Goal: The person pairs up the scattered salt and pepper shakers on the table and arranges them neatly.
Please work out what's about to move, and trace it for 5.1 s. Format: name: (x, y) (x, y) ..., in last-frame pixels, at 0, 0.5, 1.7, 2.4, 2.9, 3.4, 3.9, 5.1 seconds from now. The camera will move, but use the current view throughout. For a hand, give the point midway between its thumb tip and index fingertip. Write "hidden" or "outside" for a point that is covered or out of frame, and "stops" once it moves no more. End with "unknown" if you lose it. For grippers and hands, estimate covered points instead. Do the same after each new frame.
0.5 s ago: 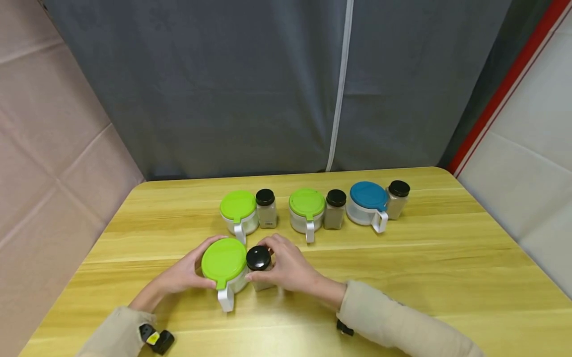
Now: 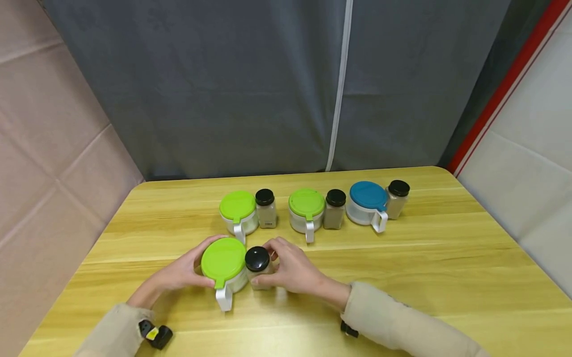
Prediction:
left hand: (219, 260) (219, 259) (251, 236) (327, 284) (347, 266) (356, 242) (363, 229) (363, 200)
right hand: (254, 270) (253, 270) (339, 226) (393, 220) (421, 215) (431, 209) (425, 203) (411, 193)

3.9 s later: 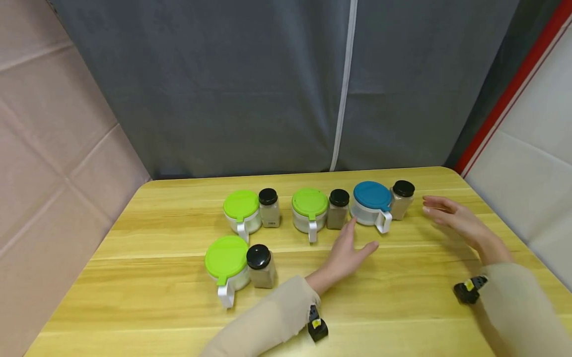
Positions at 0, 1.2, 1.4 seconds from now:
left hand: (366, 229) (366, 200) (366, 198)
right hand: (430, 204) (416, 193) (416, 193)

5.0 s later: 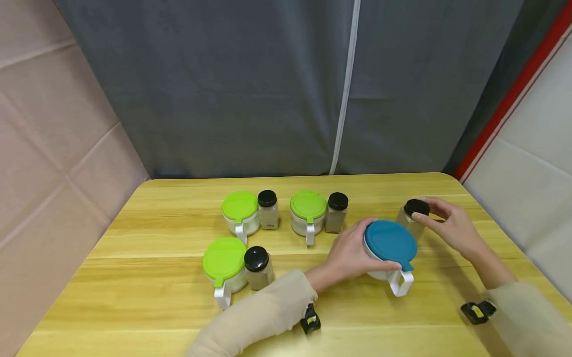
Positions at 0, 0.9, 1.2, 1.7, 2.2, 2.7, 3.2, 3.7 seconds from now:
white seasoning pot with blue lid: (390, 250) (368, 269) (360, 279) (342, 286) (329, 285) (324, 282) (322, 276) (320, 272)
glass shaker with black cap: (412, 219) (404, 238) (396, 243) (385, 256) (374, 264) (364, 267) (359, 265) (355, 262)
left hand: (390, 243) (368, 264) (360, 273) (341, 281) (329, 281) (324, 277) (321, 272) (317, 266)
right hand: (420, 209) (413, 227) (405, 231) (392, 243) (378, 252) (367, 256) (360, 254) (355, 252)

